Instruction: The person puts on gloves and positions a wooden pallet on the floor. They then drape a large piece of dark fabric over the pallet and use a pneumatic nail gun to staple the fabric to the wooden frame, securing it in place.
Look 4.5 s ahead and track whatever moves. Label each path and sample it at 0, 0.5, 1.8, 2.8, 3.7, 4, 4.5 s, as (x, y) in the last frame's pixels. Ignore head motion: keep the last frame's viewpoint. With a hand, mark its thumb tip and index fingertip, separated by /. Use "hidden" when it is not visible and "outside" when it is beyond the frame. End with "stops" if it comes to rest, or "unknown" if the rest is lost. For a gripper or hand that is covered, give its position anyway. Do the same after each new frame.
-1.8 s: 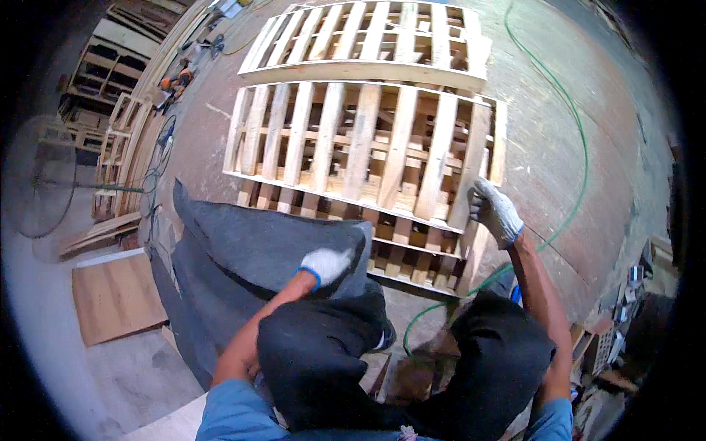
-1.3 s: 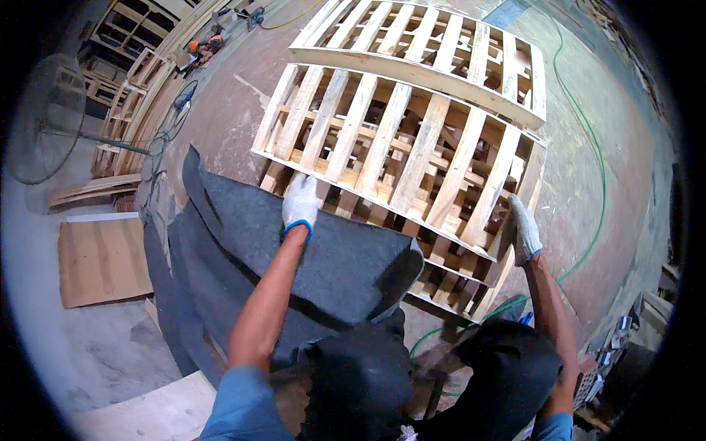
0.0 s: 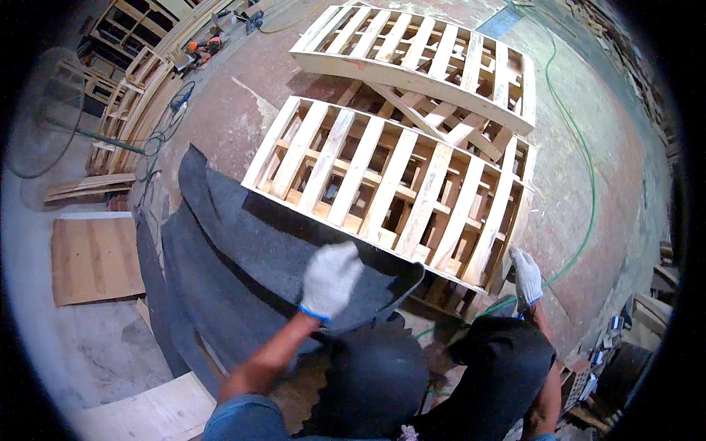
slatted wooden pallet frame: (381, 187) (392, 185) (405, 188) (396, 197) hidden hidden hidden
slatted wooden pallet frame: (417, 62) (417, 62) (417, 62) (410, 93) (403, 174) (403, 177) (395, 165)
large dark fabric sheet: (270, 265) (279, 273) (211, 331) stops
left hand: (357, 266)/(353, 251) (347, 363)/(344, 346) (391, 222)/(387, 209) (382, 72)/(361, 71) (392, 203)/(364, 180) (364, 206)/(344, 179) (326, 200)/(313, 185)
right hand: (514, 249)/(512, 257) (512, 249)/(511, 258) (542, 123)/(537, 136) (483, 169)/(470, 187) (509, 279)/(505, 268) (501, 291)/(495, 285) (492, 389)/(485, 392)

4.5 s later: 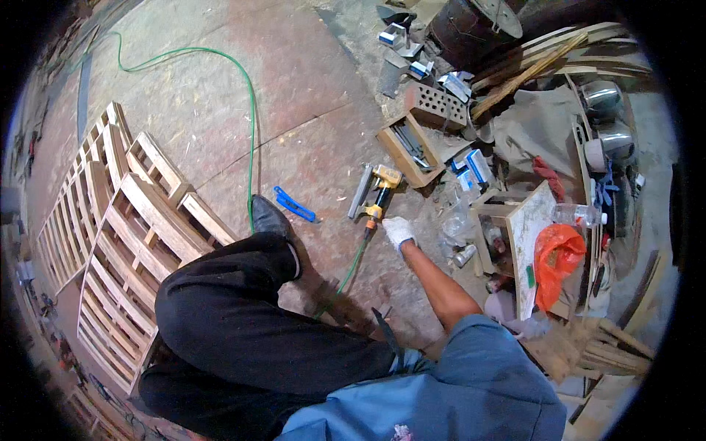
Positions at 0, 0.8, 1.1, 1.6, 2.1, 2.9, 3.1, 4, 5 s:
yellow pneumatic nail gun: (376, 191) (387, 158) (427, 72) (327, 169) (433, 189) outside (208, 416) (252, 357) (281, 378)
left hand: (138, 348)/(133, 348) (140, 366)/(139, 363) (146, 372)/(146, 368) (180, 385)/(182, 378) (211, 403)/(212, 394) outside/(191, 426) (249, 418)/(242, 395) (299, 415)/(265, 383) outside/(279, 421)
right hand: (382, 220)/(387, 225) (384, 161)/(389, 167) (423, 88)/(434, 87) (366, 168)/(367, 151) (452, 158)/(442, 141) outside/(217, 425) (223, 391)/(228, 372) (269, 352)/(267, 338) (297, 323)/(280, 322)

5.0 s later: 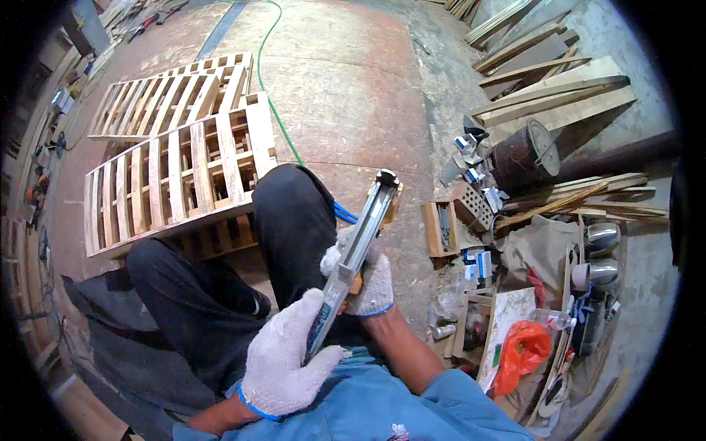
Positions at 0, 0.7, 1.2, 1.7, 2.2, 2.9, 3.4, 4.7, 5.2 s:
large dark fabric sheet: (121, 347) (121, 347) (117, 338) (115, 343) (98, 276) (114, 290) (108, 317) (118, 266) (150, 244)
yellow pneumatic nail gun: (364, 240) (421, 205) hidden hidden hidden hidden hidden hidden hidden
left hand: (336, 352)/(314, 295) (141, 295)/(133, 288) (156, 295)/(161, 294) (66, 322)/(65, 312) (120, 122)/(122, 124) (186, 269)/(166, 259) (189, 301)/(163, 293) (187, 366)/(181, 364) (164, 270)/(157, 268)
right hand: (372, 234)/(348, 239) (421, 200)/(419, 204) (408, 262)/(405, 267) (416, 180)/(412, 180) (230, 159)/(230, 164) (197, 191)/(207, 183) (137, 215)/(143, 184) (200, 129)/(204, 137) (229, 147)/(238, 147)

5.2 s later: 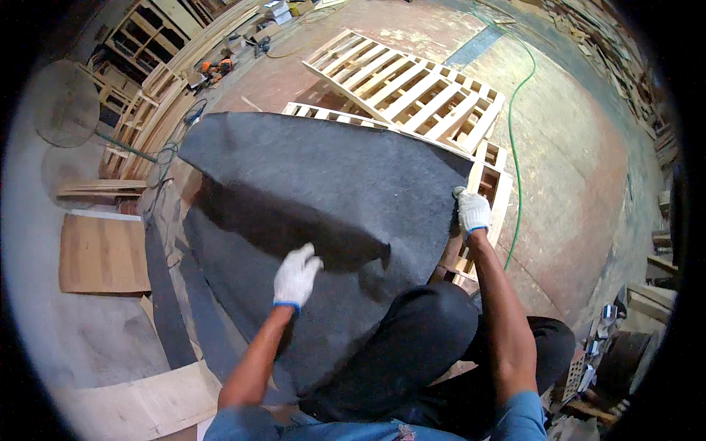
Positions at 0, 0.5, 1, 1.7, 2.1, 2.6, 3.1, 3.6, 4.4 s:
large dark fabric sheet: (320, 226) (346, 222) (359, 224) (378, 218) (350, 227) (323, 230) (267, 255) (330, 252) (334, 236)
left hand: (318, 261)/(310, 251) (363, 143)/(355, 119) (360, 121)/(352, 122) (355, 90)/(346, 93) (381, 150)/(373, 131) (362, 353)/(361, 338) (202, 347)/(202, 336) (340, 367)/(332, 362) (220, 190)/(228, 201)
right hand: (454, 192)/(459, 196) (450, 202)/(446, 198) (453, 202)/(447, 203) (469, 220)/(464, 213) (463, 215)/(456, 227) (467, 210)/(467, 221) (398, 82)/(402, 80) (476, 191)/(475, 203) (486, 228)/(478, 243)

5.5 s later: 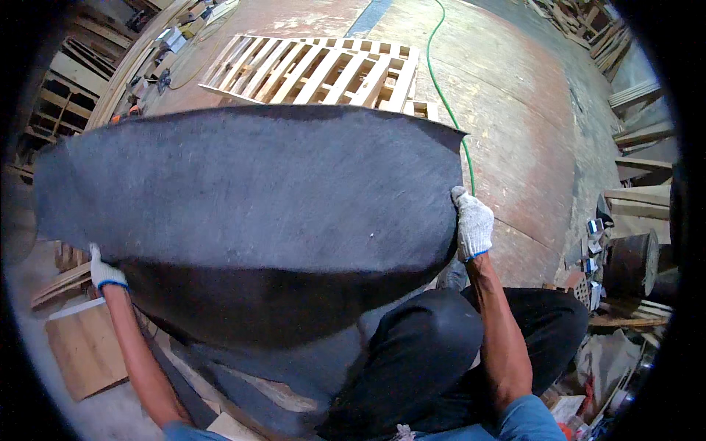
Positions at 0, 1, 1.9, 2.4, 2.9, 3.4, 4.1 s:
large dark fabric sheet: (276, 237) (301, 238) (277, 246) (287, 233) (286, 233) (288, 230) (268, 238)
left hand: (93, 241)/(104, 235) (248, 176)/(243, 163) (179, 268)/(163, 259) (169, 251)/(165, 239) (171, 252)/(169, 248) (178, 254)/(175, 246) (136, 315)/(134, 312)
right hand: (454, 198)/(451, 196) (454, 175)/(458, 186) (449, 176)/(454, 189) (456, 176)/(466, 191) (458, 177)/(463, 197) (462, 180)/(469, 193) (437, 178)/(438, 192)

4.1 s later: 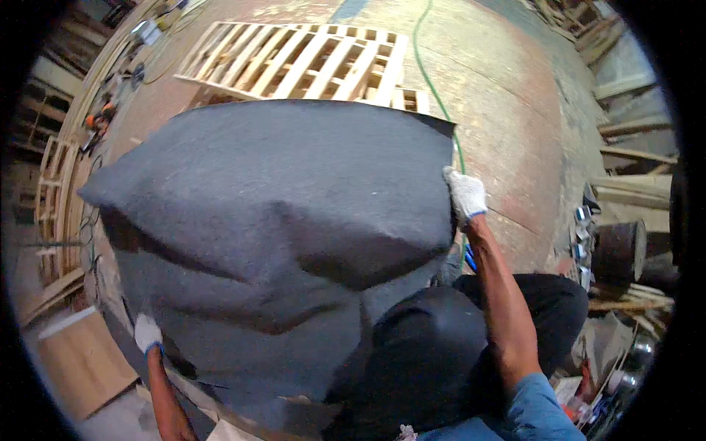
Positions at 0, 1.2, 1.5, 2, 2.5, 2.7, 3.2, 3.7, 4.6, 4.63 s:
large dark fabric sheet: (276, 237) (339, 213) (341, 209) (346, 206) (350, 210) (354, 205) (370, 205) (385, 207) (370, 203) (372, 202)
yellow pneumatic nail gun: hidden hidden hidden hidden hidden hidden (520, 351) (520, 351) (504, 346) (508, 343)
left hand: (148, 318)/(146, 316) (408, 131)/(401, 116) (417, 135)/(415, 115) (418, 132)/(414, 116) (430, 135)/(431, 117) (436, 136)/(437, 121) (434, 134)/(432, 119) (436, 134)/(440, 111) (446, 137)/(442, 120) (447, 137)/(443, 120)
right hand: (446, 170)/(448, 183) (449, 174)/(452, 185) (447, 173)/(452, 187) (443, 157)/(459, 135) (436, 144)/(447, 132) (441, 139)/(444, 133) (518, 257)/(523, 249) (493, 318)/(498, 314) (493, 355)/(499, 355) (494, 352)/(500, 352)

